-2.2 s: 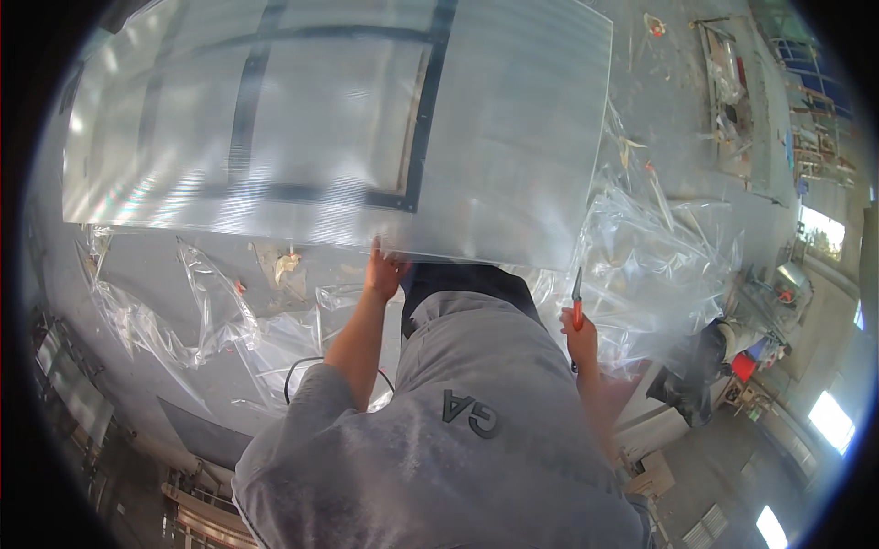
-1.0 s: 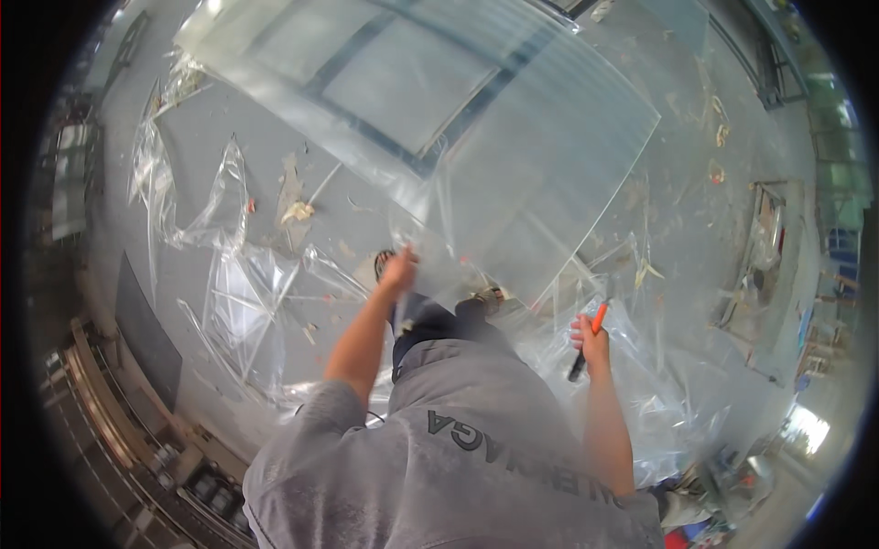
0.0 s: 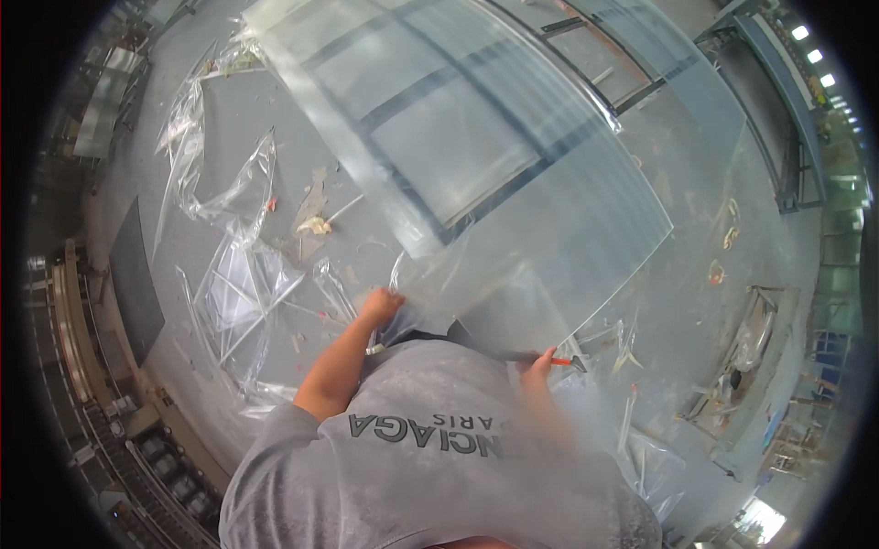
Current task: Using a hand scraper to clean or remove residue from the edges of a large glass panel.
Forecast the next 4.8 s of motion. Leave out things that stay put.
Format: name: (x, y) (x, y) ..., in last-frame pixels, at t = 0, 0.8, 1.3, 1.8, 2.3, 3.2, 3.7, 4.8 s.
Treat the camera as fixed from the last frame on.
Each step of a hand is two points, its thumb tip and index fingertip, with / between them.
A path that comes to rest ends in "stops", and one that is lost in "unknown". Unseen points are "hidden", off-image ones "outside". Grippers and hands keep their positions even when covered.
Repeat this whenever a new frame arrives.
orange and black hand scraper: (547, 360) (546, 368) (545, 374) (585, 370) (509, 195) (490, 174) (341, 57) (330, 34)
long strip of clear plastic film: (405, 268) (197, 343) (285, 268) (256, 334) (249, 282) (142, 261) (148, 193) hidden
left hand: (403, 304)/(396, 302) (219, 483)/(220, 481) (281, 350)/(262, 346) (320, 510)/(314, 507) (236, 372)/(232, 372) (170, 276)/(174, 282) (209, 190)/(214, 193) (222, 169)/(223, 178)
right hand: (558, 349)/(534, 353) (572, 359)/(547, 364) (563, 351)/(538, 356) (585, 352)/(569, 358) (496, 184)/(500, 194) (483, 161)/(492, 174) (329, 54)/(345, 56) (318, 39)/(333, 41)

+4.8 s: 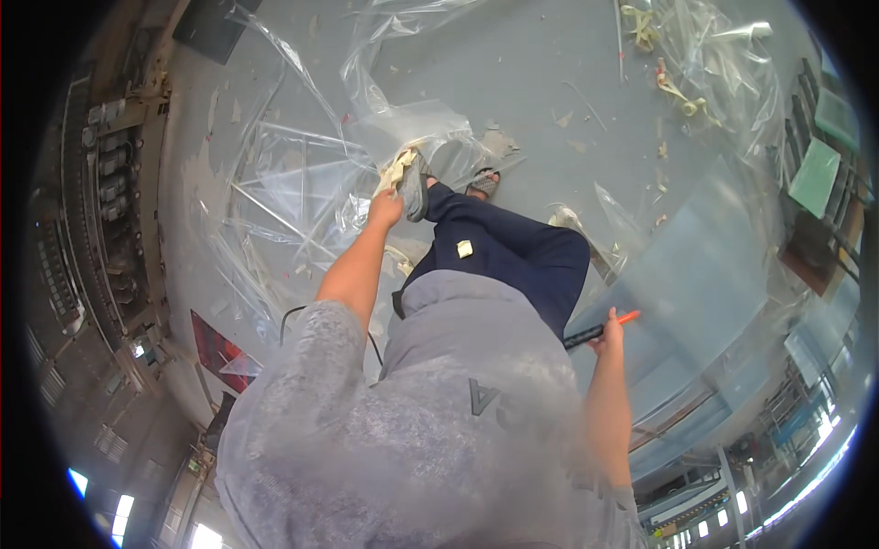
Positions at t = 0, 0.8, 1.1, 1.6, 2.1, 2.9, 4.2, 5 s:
orange and black hand scraper: (614, 323) (614, 336) (600, 320) (597, 312) (607, 328) (639, 226) (682, 368) (682, 368)
wad of yellow tape and plastic: (400, 167) (234, 85) (153, 87) hidden hidden (319, 88) stops
large clear plastic film sheet: hidden hidden hidden hidden (674, 359) (674, 359) (646, 348) (647, 335)
left hand: (402, 192)/(394, 186) (232, 96)/(217, 100) (271, 36)/(265, 34) (451, 62)/(414, 65) (629, 31)/(603, 8) (715, 138)/(700, 125) (765, 201)/(755, 175) (761, 206)/(755, 176)
right hand: (613, 305)/(608, 313) (611, 312)/(603, 325) (604, 302)/(597, 309) (586, 293)/(595, 308) (587, 308)/(574, 315) (585, 196)/(572, 187) (601, 249)/(597, 237) (624, 217)/(612, 225)

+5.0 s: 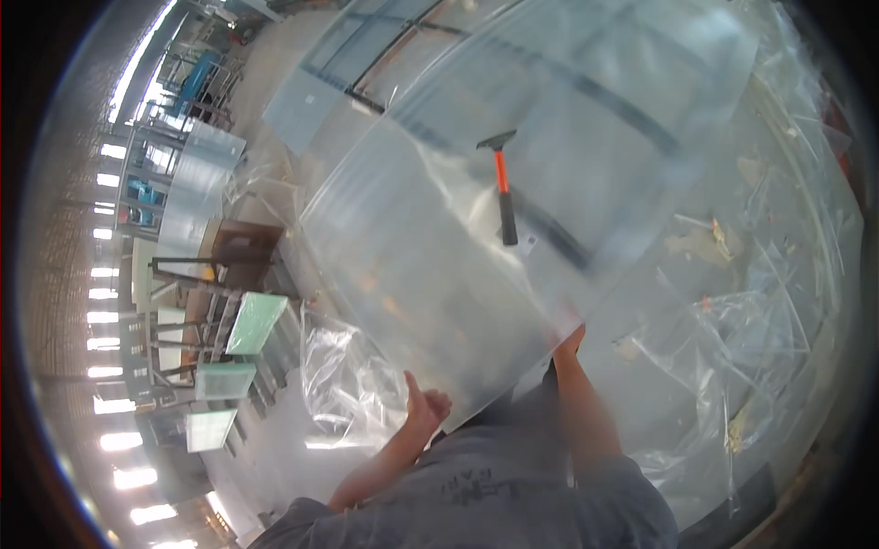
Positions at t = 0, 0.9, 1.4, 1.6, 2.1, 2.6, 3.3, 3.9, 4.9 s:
orange and black hand scraper: (503, 185) (503, 185) (503, 185) (503, 185) (503, 185) (503, 185) (503, 185) (503, 185) (568, 203)
large clear plastic film sheet: (529, 192) (572, 163) (601, 162) (589, 176) (614, 201) (698, 323) (724, 337) (737, 335) (737, 335)
left hand: (402, 364)/(421, 394) (385, 374)/(406, 406) (383, 384)/(407, 416) (385, 379)/(405, 407) (389, 377)/(408, 403) (380, 372)/(393, 393) (413, 352)/(431, 379) (436, 351)/(445, 363) (563, 248)/(553, 246)
right hand: (559, 315)/(568, 303) (575, 269)/(573, 268) (713, 227)/(714, 233) (700, 258)/(701, 258) (612, 270)/(614, 274) (756, 503)/(766, 501) (662, 458)/(682, 458) (606, 333)/(608, 330) (617, 290)/(614, 296)

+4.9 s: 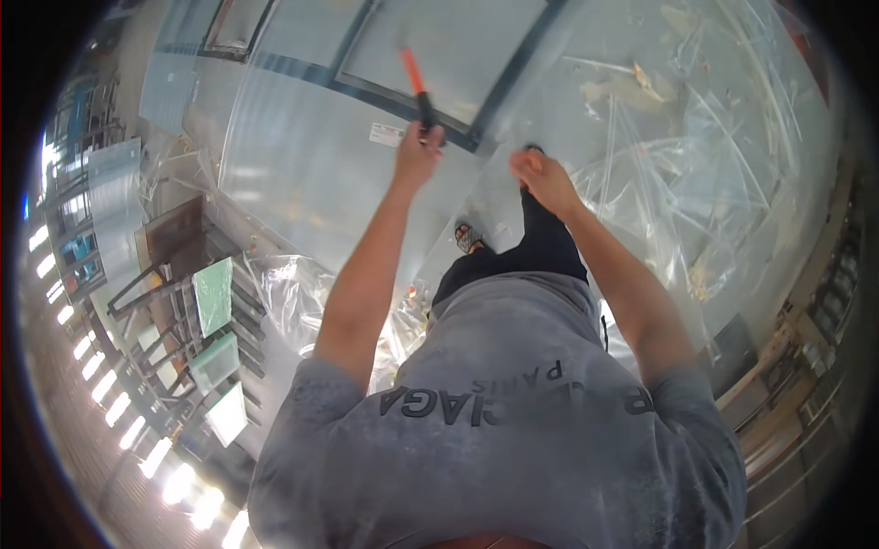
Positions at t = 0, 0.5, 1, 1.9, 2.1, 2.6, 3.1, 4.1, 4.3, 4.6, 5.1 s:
orange and black hand scraper: (419, 88) (477, 271) (442, 316) (413, 347) (413, 347) (414, 346) (408, 349) (401, 348) stops
left hand: (443, 129)/(435, 127) (384, 168)/(364, 148) (381, 175)/(359, 148) (375, 153)/(354, 131) (376, 155)/(355, 133) unknown
right hand: (514, 161)/(515, 166) (497, 248)/(495, 243) (444, 310)/(451, 302) (407, 322)/(416, 312) (409, 317)/(420, 309) (413, 322)/(418, 328) (402, 323)/(409, 314) (398, 321)/(403, 312) stops

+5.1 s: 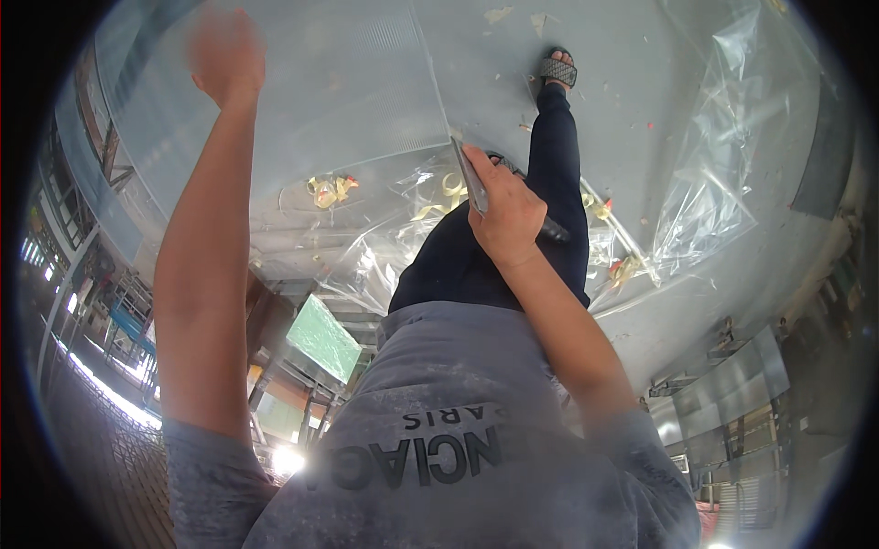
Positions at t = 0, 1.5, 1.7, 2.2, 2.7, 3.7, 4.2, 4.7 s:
orange and black hand scraper: (497, 195) (498, 136) (544, 117) (511, 196) (496, 192) (494, 182) (493, 159) (486, 119)
right hand: (483, 187)/(471, 148) (468, 121)/(469, 123) (519, 84)/(522, 98) (472, 172)/(471, 146) (467, 178)/(462, 143) (467, 170)/(460, 131) (461, 143)/(459, 111) (447, 91)/(450, 66)

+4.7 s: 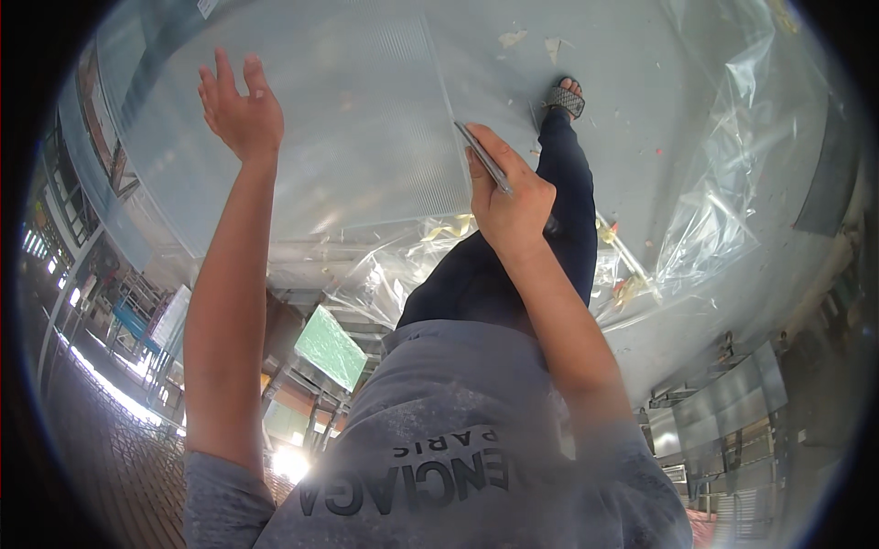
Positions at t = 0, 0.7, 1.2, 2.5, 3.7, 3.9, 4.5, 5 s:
orange and black hand scraper: (508, 185) (491, 108) (480, 61) outside hidden hidden hidden hidden
right hand: (472, 153)/(476, 129) (464, 83)/(469, 66) (454, 39)/(462, 28) outside unknown

